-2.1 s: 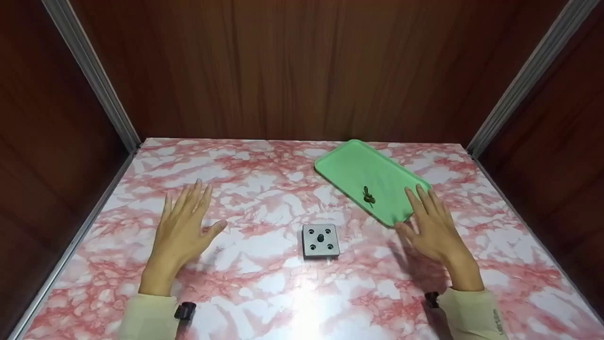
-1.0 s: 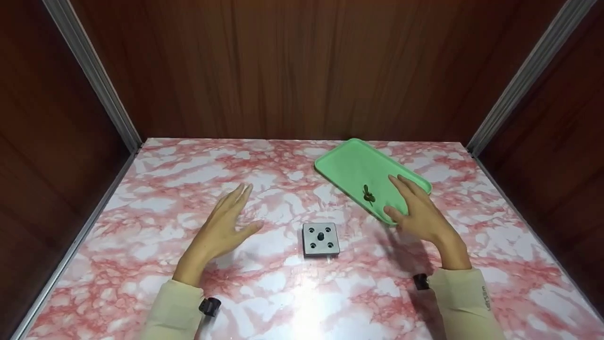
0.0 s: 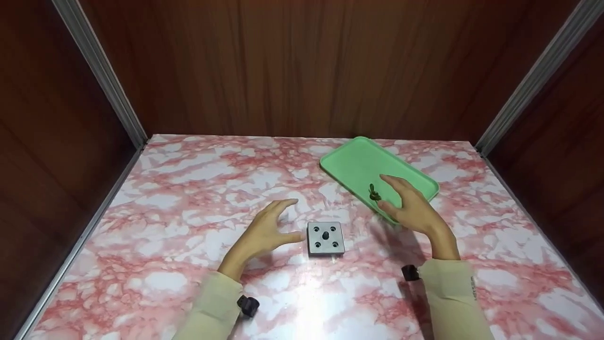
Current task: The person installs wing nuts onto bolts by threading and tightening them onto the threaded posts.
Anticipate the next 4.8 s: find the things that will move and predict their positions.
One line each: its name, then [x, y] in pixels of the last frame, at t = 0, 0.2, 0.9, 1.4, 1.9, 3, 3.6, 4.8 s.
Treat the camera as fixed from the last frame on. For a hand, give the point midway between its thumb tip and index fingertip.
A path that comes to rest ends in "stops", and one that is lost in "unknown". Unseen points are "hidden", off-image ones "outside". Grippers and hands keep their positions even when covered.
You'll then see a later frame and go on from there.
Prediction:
left hand: [307, 215] [310, 217] [317, 228] [319, 234] stops

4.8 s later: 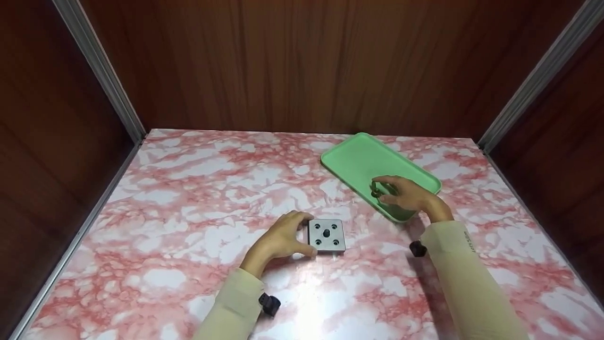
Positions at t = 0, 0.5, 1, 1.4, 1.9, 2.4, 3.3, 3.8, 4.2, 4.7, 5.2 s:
brass wing nut: [376, 192] [376, 192] [376, 192] [376, 192] [375, 192] [376, 193] [361, 196] [345, 205] [338, 213] [334, 217] [331, 222]
right hand: [380, 186] [381, 187] [380, 187] [380, 186] [380, 185] [380, 186] [365, 190] [350, 200] [342, 208] [338, 213] [335, 218]

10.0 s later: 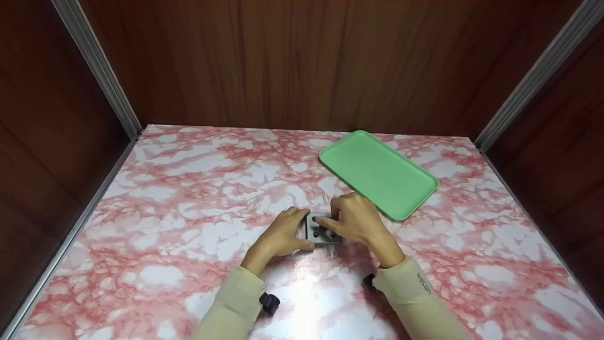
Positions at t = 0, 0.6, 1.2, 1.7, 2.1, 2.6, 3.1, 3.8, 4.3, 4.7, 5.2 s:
right hand: [331, 218] [335, 205] [331, 211] [328, 213] stops

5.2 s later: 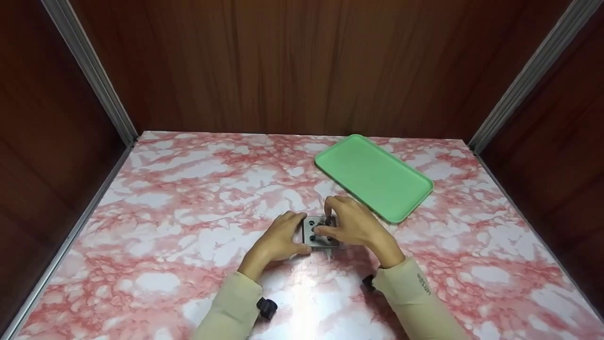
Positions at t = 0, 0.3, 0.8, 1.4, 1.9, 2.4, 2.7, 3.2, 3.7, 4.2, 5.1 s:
right hand: [326, 221] [326, 221] [327, 221] [328, 207] [328, 212] [325, 217] [324, 217] [325, 217] stops

